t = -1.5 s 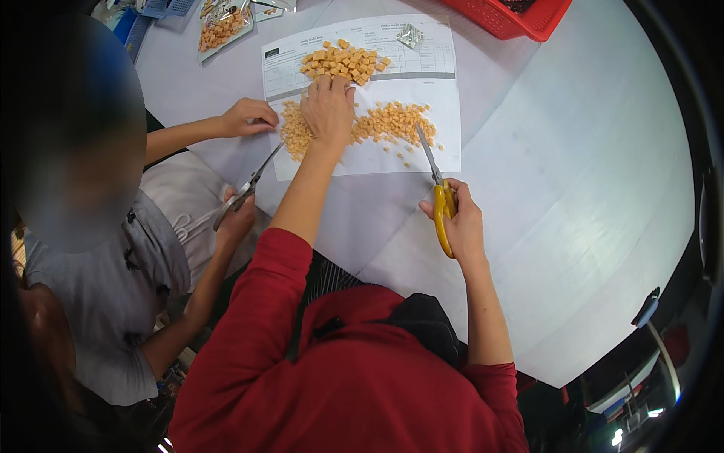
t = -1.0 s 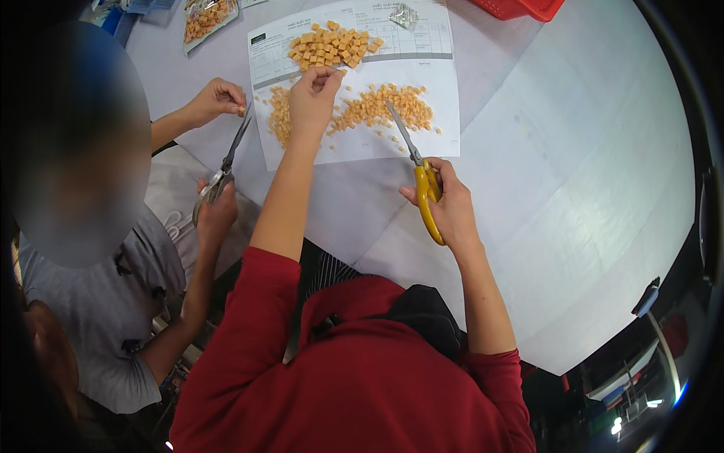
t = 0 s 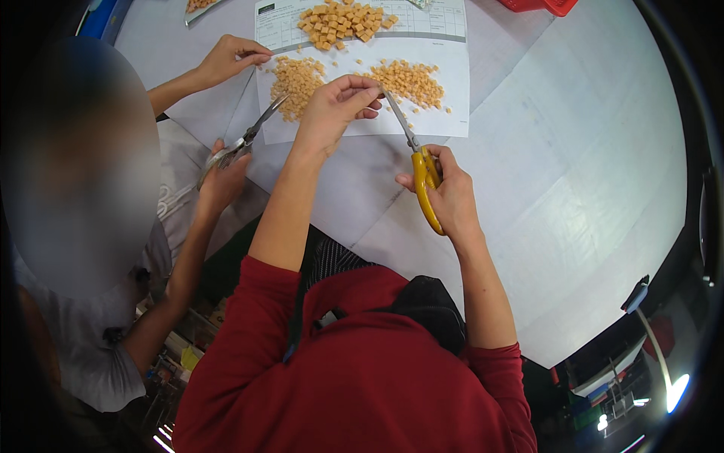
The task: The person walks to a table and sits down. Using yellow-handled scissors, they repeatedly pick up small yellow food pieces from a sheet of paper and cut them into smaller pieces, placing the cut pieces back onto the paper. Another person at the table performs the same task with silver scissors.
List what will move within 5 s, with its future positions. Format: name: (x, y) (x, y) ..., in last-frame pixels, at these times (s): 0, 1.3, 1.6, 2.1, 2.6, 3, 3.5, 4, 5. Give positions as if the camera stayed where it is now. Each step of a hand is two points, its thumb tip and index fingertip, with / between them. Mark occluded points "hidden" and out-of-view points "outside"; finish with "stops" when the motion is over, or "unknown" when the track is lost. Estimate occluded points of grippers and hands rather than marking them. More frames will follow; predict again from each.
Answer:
yellow-handled scissors: (419, 155) (425, 144) (431, 148) (421, 154) (410, 166) stops
small yellow food piece: hidden hidden hidden (388, 80) (379, 99) (380, 101) (385, 111) stops
left hand: (375, 92)/(377, 87) (371, 35)/(369, 30) (384, 25)/(382, 18) (380, 84)/(382, 75) (369, 107)/(368, 97) (370, 109)/(369, 100) (378, 113)/(376, 110) (370, 111)/(372, 106) (374, 115)/(375, 108)
right hand: (395, 177)/(425, 156) (405, 160)/(435, 149) (413, 165)/(443, 150) (398, 173)/(430, 151) (387, 188)/(419, 164) (386, 189)/(419, 169) (388, 185)/(418, 171) (388, 190)/(422, 171) (386, 190)/(421, 176)

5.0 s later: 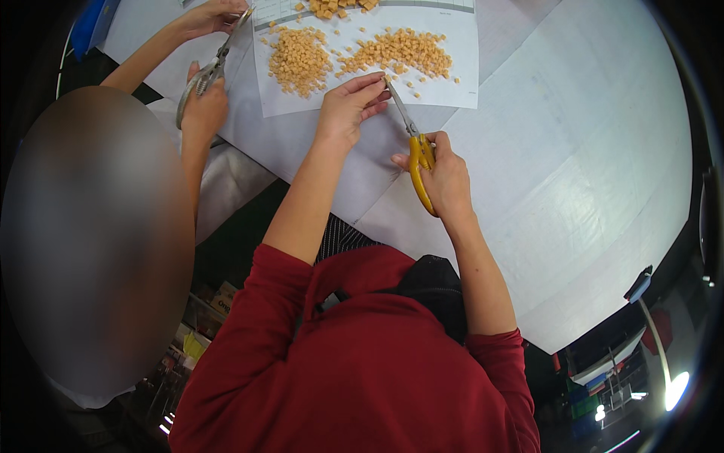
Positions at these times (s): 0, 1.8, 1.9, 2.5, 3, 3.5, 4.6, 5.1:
yellow-handled scissors: (415, 138) (430, 147) (429, 146) (428, 143) (431, 135) (447, 130) (426, 135) (425, 136)
small yellow food piece: (386, 77) (400, 72) (400, 71) (397, 74) hidden hidden hidden hidden
left hand: (380, 82)/(381, 77) (391, 75)/(390, 73) (391, 75)/(390, 72) (387, 77)/(386, 71) (385, 75)/(383, 69) (397, 70)/(393, 64) (389, 76)/(388, 68) (384, 70)/(387, 65)
right hand: (392, 157)/(428, 145) (404, 166)/(440, 149) (404, 165)/(440, 148) (402, 163)/(439, 144) (408, 154)/(444, 141) (423, 144)/(455, 134) (403, 154)/(436, 141) (402, 154)/(438, 137)

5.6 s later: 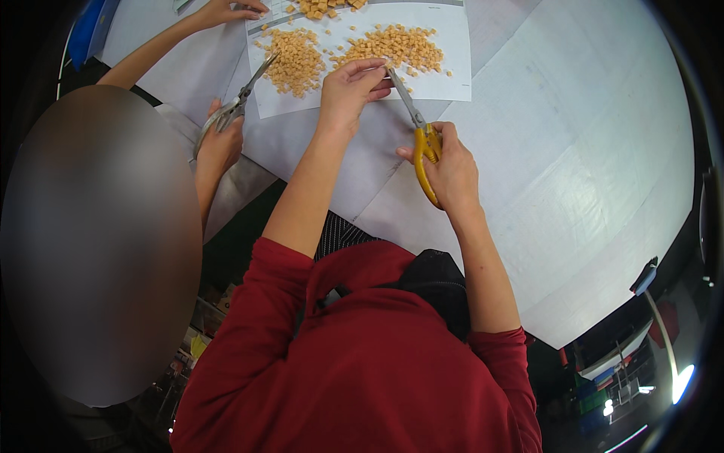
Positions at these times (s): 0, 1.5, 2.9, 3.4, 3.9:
yellow-handled scissors: (421, 130) (427, 133) (420, 129) (407, 138) (409, 139)
small yellow food piece: hidden hidden (368, 45) (369, 72) (371, 74)
left hand: (382, 68)/(382, 62) (389, 66)/(390, 60) (359, 48)/(364, 43) (360, 76)/(359, 73) (364, 82)/(367, 72)
right hand: (399, 149)/(435, 132) (403, 152)/(438, 134) (398, 148)/(429, 131) (383, 160)/(421, 135) (384, 161)/(423, 137)

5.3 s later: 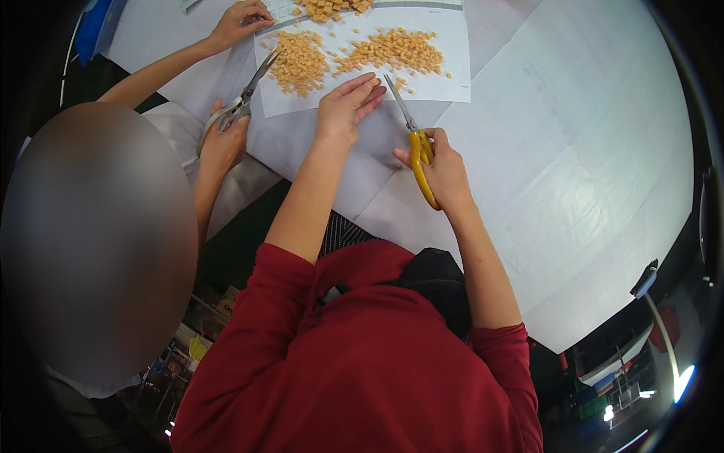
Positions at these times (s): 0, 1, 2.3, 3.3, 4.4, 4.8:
yellow-handled scissors: (414, 134) (409, 137) (413, 136) (432, 124) (424, 127) (435, 125)
left hand: (369, 82)/(372, 76) (370, 84)/(374, 80) (373, 78)/(372, 71) (385, 88)/(385, 80) (384, 72)/(383, 71) (395, 88)/(392, 83)
right hand: (392, 152)/(424, 139) (386, 157)/(419, 137) (391, 156)/(422, 139) (408, 140)/(441, 134) (401, 144)/(433, 133) (411, 139)/(442, 134)

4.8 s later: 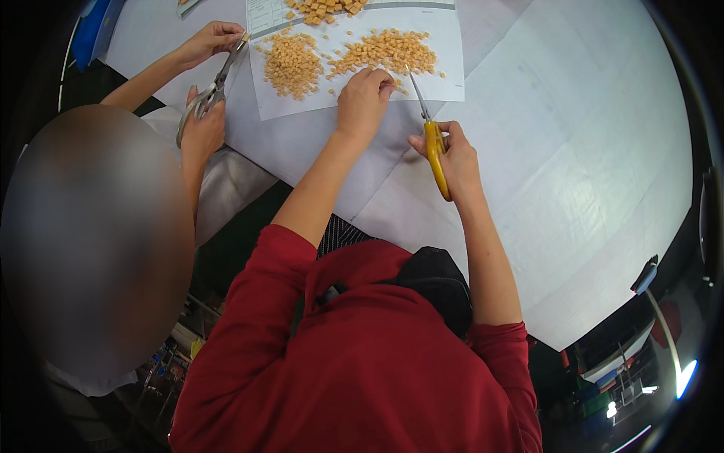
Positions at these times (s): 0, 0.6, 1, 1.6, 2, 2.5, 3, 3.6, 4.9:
yellow-handled scissors: (430, 125) (425, 135) (416, 138) (415, 134) (412, 131) (413, 130) (427, 121) (422, 123) (434, 119)
left hand: (389, 88)/(386, 83) (386, 80)/(384, 73) (375, 74)/(378, 73) (378, 76)/(380, 75) (379, 78)/(376, 73) (375, 75)/(375, 61) (380, 61)/(376, 51) (379, 51)/(380, 50) (348, 5)/(338, 1)
right hand: (406, 138)/(437, 133) (401, 152)/(434, 140) (394, 156)/(430, 137) (394, 152)/(429, 138) (391, 149)/(425, 137) (391, 149)/(424, 134) (406, 136)/(439, 130) (399, 141)/(434, 123) (414, 134)/(444, 127)

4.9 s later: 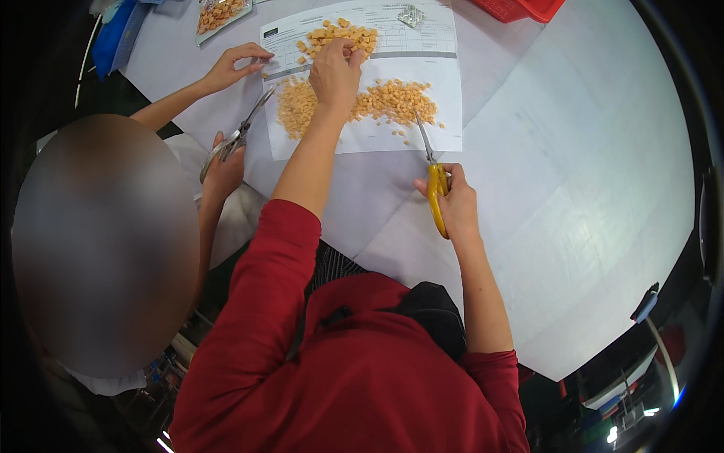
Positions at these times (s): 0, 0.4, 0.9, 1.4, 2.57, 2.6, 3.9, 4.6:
yellow-handled scissors: (433, 166) (431, 171) (426, 171) (428, 176) (411, 183) stops
left hand: (357, 52)/(348, 47) (357, 55)/(350, 52) (362, 67)/(358, 63) (367, 64)/(368, 57) (375, 127)/(378, 123) stops
right hand: (413, 182)/(443, 174) (409, 186)/(439, 175) (402, 190)/(435, 174) (406, 193)/(437, 177) (387, 202)/(423, 184) (387, 201)/(423, 183) stops

